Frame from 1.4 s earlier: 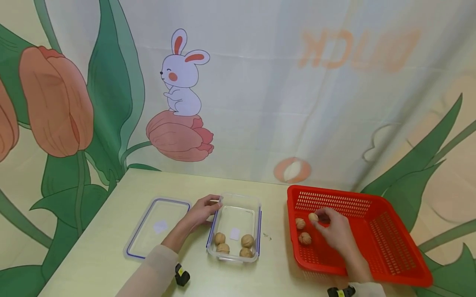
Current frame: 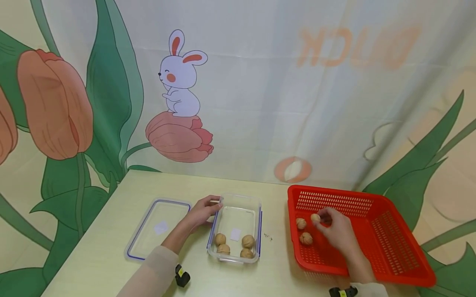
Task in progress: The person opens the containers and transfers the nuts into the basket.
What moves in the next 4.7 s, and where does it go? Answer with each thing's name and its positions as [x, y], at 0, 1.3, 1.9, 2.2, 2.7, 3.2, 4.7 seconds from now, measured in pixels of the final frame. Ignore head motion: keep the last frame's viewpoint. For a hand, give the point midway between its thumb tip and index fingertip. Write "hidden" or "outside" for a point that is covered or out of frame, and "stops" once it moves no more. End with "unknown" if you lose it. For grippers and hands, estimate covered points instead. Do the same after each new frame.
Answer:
walnut: [315, 219] [342, 234] stops
walnut: [220, 239] [220, 239] [220, 239] [219, 239] [220, 239] [221, 237] [281, 207]
right hand: [309, 214] [242, 209] [222, 224] [220, 229] [219, 231] [220, 230] [277, 202]

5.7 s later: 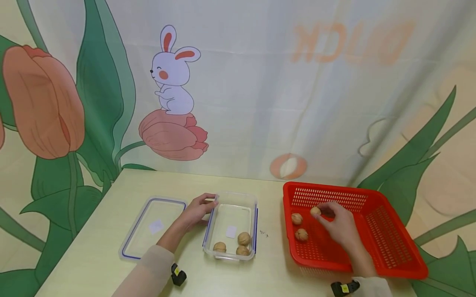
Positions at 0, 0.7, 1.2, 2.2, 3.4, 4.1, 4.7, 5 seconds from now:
walnut: [315, 212] [315, 213] [314, 213] hidden [308, 220] stops
walnut: [243, 238] [243, 238] [243, 238] [243, 238] [242, 238] [241, 237] [240, 225] [250, 212]
right hand: [309, 205] [308, 206] [308, 207] [279, 202] [238, 225] [239, 229] [237, 219] [247, 208]

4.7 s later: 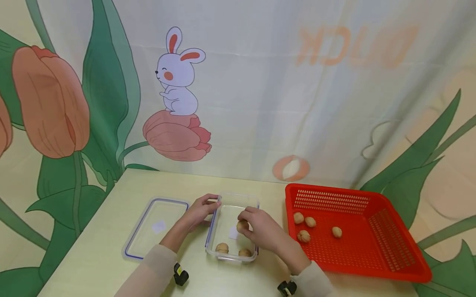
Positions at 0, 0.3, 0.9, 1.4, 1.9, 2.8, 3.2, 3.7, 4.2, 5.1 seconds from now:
walnut: [242, 226] [253, 214] [292, 202] [305, 208] [304, 212] [303, 215] [303, 215] [298, 218] stops
right hand: [239, 220] [250, 209] [287, 197] [300, 200] [299, 205] [298, 207] [298, 207] [299, 207] [288, 203] [238, 233]

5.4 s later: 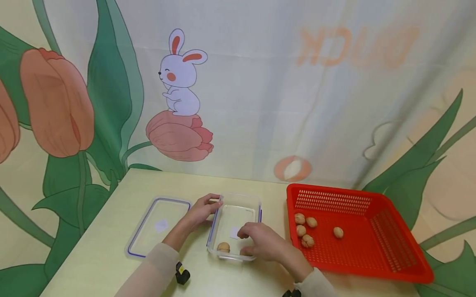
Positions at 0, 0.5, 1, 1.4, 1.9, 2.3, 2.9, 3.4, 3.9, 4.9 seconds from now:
walnut: [245, 252] [244, 251] [243, 249] [240, 242] [247, 226] [281, 206] [302, 209] [300, 213] [300, 213] [299, 209]
right hand: [239, 238] [240, 240] [241, 242] [238, 233] [245, 218] [276, 199] [297, 201] [296, 205] [296, 205] [294, 199]

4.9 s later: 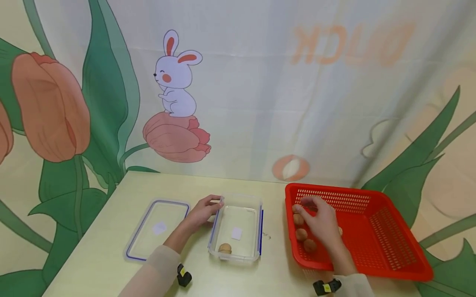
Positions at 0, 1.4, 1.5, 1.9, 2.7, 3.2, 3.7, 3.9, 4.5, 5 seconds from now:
walnut: [225, 249] [225, 249] [225, 249] [224, 248] [225, 247] [229, 238] [257, 211] [278, 205] [310, 209] [311, 218]
right hand: [293, 199] [226, 231] [225, 233] [225, 238] [225, 239] [228, 230] [255, 205] [275, 200] [305, 202] [307, 209]

